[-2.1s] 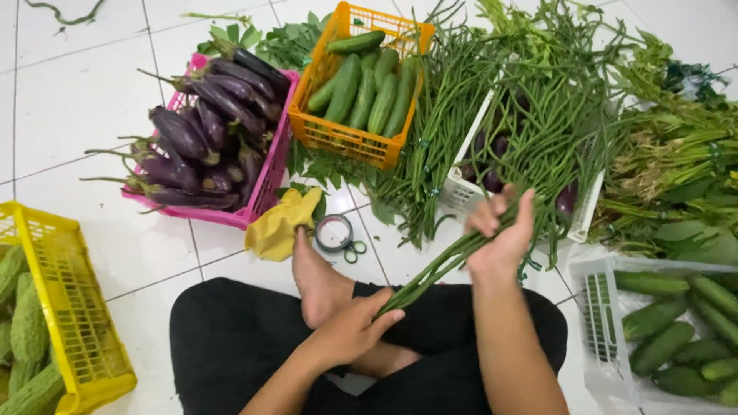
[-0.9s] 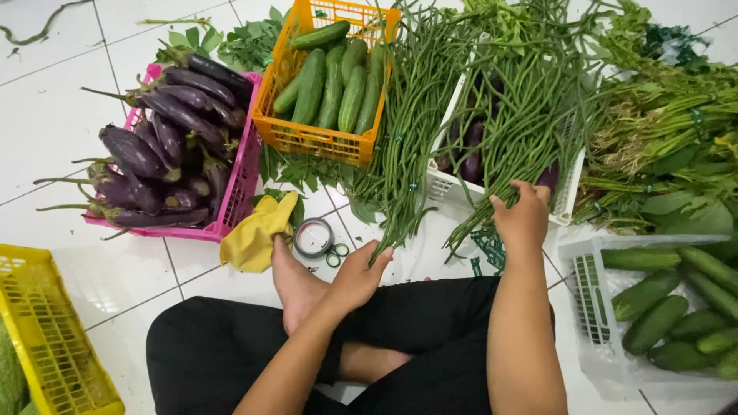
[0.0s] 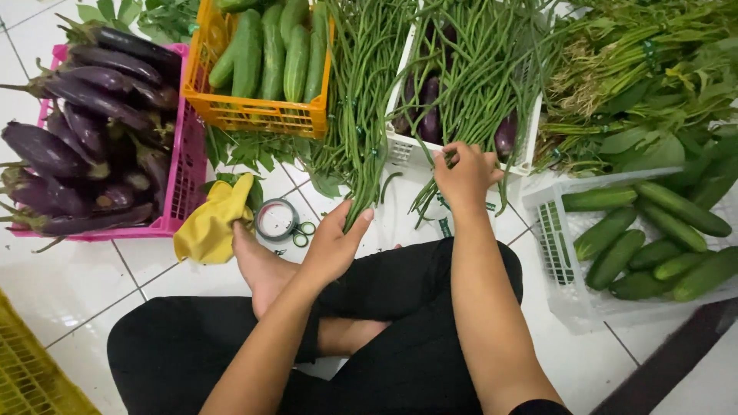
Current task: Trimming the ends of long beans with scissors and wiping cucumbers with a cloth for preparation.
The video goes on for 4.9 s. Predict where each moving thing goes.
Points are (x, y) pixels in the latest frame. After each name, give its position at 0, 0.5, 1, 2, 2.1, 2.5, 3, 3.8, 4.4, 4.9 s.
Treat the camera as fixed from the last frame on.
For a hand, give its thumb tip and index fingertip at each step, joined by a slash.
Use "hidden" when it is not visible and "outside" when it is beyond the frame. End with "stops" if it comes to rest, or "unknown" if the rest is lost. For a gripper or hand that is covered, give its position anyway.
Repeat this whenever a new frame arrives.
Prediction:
bunch of long green beans: (369, 164) (359, 164) (361, 167) (340, 173) (339, 174) (320, 179) (351, 245) (310, 160) (299, 165) (295, 176)
roll of green tape: (276, 219) (276, 219) (276, 219) (276, 219) (276, 219) (276, 219) (276, 219) (293, 228) (306, 235) (295, 234)
left hand: (366, 207)/(373, 219) (356, 208)/(363, 217) (359, 210)/(367, 219) (337, 214)/(337, 216) (338, 213)/(342, 220) (303, 241)/(310, 249) (291, 318)/(306, 318) (281, 203)/(278, 198) (261, 211)/(266, 204) (278, 225)/(275, 219)
right hand: (441, 156)/(445, 155) (456, 161)/(457, 149) (442, 155)/(444, 149) (330, 247)/(338, 237) (323, 245)/(334, 241) (359, 185)/(340, 202) (430, 133)/(404, 143) (323, 226)/(335, 220) (325, 234)/(322, 232) (307, 243)/(309, 238)

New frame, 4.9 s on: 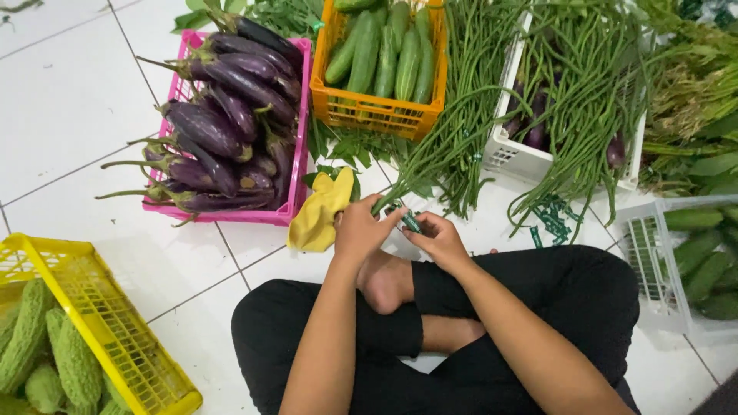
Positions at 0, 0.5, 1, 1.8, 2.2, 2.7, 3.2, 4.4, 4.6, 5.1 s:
bunch of long green beans: (417, 168) (420, 171) (428, 173) (438, 173) (428, 171) (426, 174) (423, 174) (434, 174) stops
left hand: (398, 213)/(387, 208) (392, 212)/(392, 212) (401, 216)/(402, 209) (406, 218)/(405, 217) (396, 215)/(395, 213) (396, 213)/(400, 197) (401, 215)/(400, 207) (400, 212)/(405, 220) (401, 210)/(406, 219) (402, 218)/(406, 214)
right hand: (406, 234)/(408, 230) (398, 233)/(403, 225) (410, 216)/(414, 206) (412, 221)/(406, 216) (417, 215)/(412, 212) (416, 216)/(409, 211) (418, 215)/(407, 208) (411, 219)/(410, 222) (411, 219)/(410, 225) (412, 219)/(409, 219)

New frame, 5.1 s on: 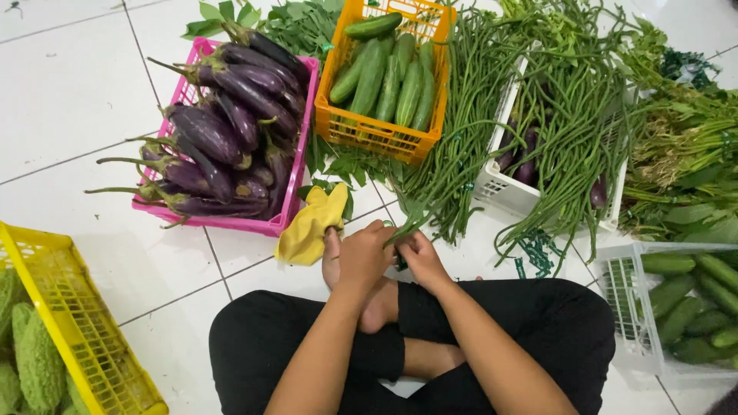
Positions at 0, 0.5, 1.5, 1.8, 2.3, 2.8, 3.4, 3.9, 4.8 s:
bunch of long green beans: (429, 201) (415, 201) (409, 197) (409, 201) (413, 204) (414, 205) (412, 203) (415, 202) (410, 197)
roll of green tape: (400, 256) (399, 249) (398, 242) (404, 248) (404, 248) (404, 247) (397, 240) (401, 246) (402, 240)
left hand: (390, 240)/(395, 237) (385, 238)/(388, 222) (382, 229)/(385, 239) (396, 239)/(396, 241) (392, 237)/(394, 245) (390, 233)/(398, 235) (389, 243)/(394, 236) (389, 226)/(400, 241) (387, 217)/(383, 228)
right hand: (400, 242)/(396, 243) (407, 244)/(403, 240) (407, 239)/(404, 231) (409, 240)/(407, 230) (403, 243)/(403, 230) (408, 238)/(404, 235) (402, 241)/(397, 240) (404, 239)/(399, 240) (400, 241)/(391, 246)

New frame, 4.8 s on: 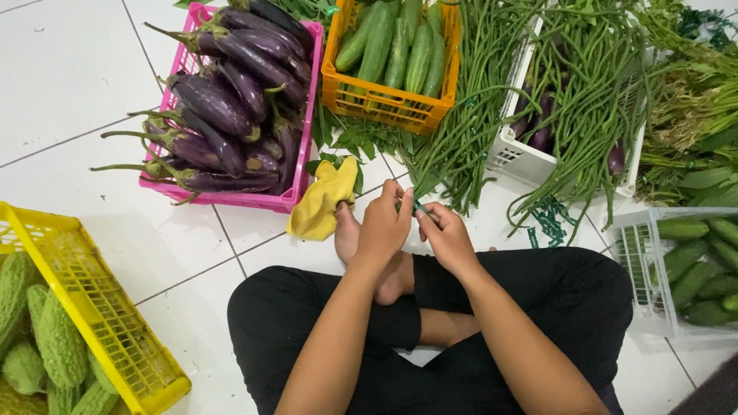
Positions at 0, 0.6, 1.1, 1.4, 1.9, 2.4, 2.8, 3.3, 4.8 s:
bunch of long green beans: (432, 167) (429, 169) (437, 173) (438, 170) (445, 152) (446, 144) (450, 140) (438, 153) (434, 168)
roll of green tape: (422, 212) (414, 206) (398, 183) (392, 175) (397, 171) (398, 166) (403, 165) (427, 198) (423, 218)
left hand: (408, 188)/(403, 200) (402, 187)/(406, 214) (414, 193)/(411, 191) (412, 200)/(402, 195) (410, 201)/(400, 216) (410, 198)/(398, 218) (404, 197)/(399, 211) (402, 196)/(409, 210) (398, 190)/(406, 195)
right hand: (420, 213)/(410, 218) (417, 212)/(407, 212) (420, 210)/(413, 207) (409, 178)/(411, 166) (400, 173)/(407, 163) (398, 169)/(408, 156) (407, 165)/(412, 156) (432, 211)/(435, 223) (423, 228)/(418, 211)

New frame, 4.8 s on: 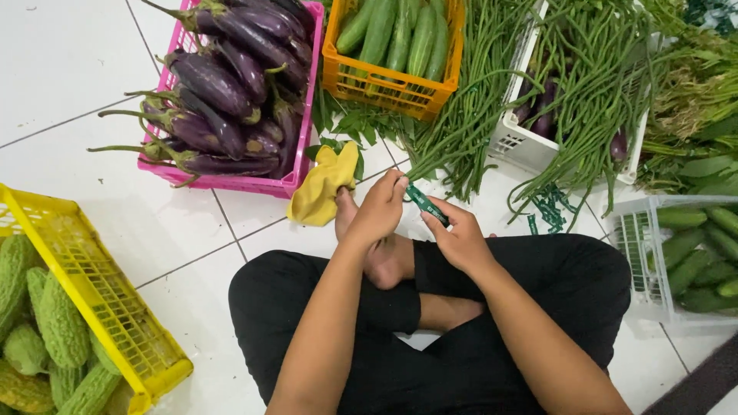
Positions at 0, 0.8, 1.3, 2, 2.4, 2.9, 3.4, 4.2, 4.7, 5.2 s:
bunch of long green beans: (438, 154) (444, 161) (444, 158) (438, 163) (435, 168) (433, 170) (432, 172) (435, 179) (429, 176) (430, 170)
roll of green tape: (427, 205) (427, 208) (423, 206) (396, 208) (395, 213) (393, 214) (392, 218) (392, 224) (390, 219) (386, 220)
small green-handled scissors: hidden hidden hidden (407, 203) (406, 211) (416, 214) (429, 212) (426, 210) (436, 214) (423, 206)
left hand: (401, 177)/(409, 182) (414, 186)/(403, 191) (408, 188)/(397, 192) (390, 203)/(401, 188) (388, 203)/(399, 185) (388, 205)/(396, 185) (386, 211)/(398, 192) (393, 216)/(403, 197) (386, 209)/(393, 189) (384, 206)/(394, 186)
right hand: (426, 216)/(421, 199) (423, 213)/(418, 197) (420, 207)/(416, 195) (420, 202)/(411, 193) (414, 219)/(412, 205) (418, 223)/(424, 211) (431, 223)/(429, 207) (437, 221)/(421, 201) (444, 222)/(435, 209) (386, 218)/(391, 211)

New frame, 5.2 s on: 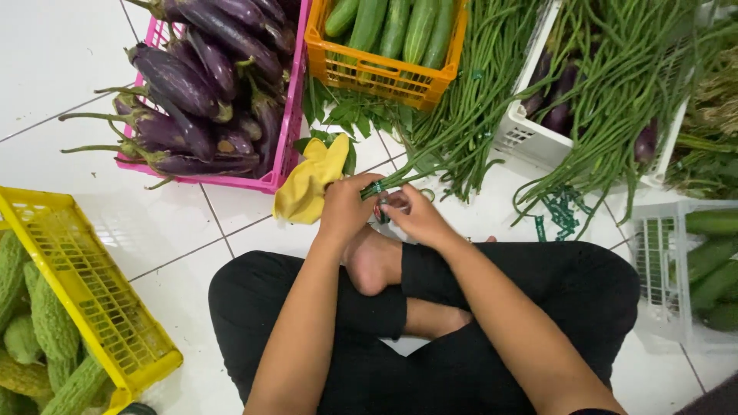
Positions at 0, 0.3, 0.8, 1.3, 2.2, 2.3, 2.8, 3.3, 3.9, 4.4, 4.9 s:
bunch of long green beans: (424, 160) (441, 168) (470, 169) (485, 166) (502, 168) (539, 157) outside (497, 61) (511, 43) stops
roll of green tape: (382, 212) (406, 216) (426, 215) (446, 212) (505, 236) (504, 232) (495, 219) (487, 217) (476, 208) (458, 204) (457, 203)
left hand: (374, 200)/(385, 178) (392, 198)/(402, 177) (416, 193)/(423, 176) (420, 192)/(421, 175) (479, 191)/(477, 205) (509, 188)/(510, 192) outside (487, 22)/(471, 33) (482, 70)/(456, 74) (495, 54)/(462, 52) (484, 51)/(505, 20)
right hand: (381, 210)/(389, 201) (397, 205)/(402, 205) (417, 201)/(412, 189) (433, 194)/(429, 188) (504, 231)/(492, 232) (504, 226)/(493, 226) (495, 222)/(486, 218) (488, 221)/(481, 218) (478, 215)/(471, 213) (458, 210)/(450, 207) (459, 207)/(450, 206)

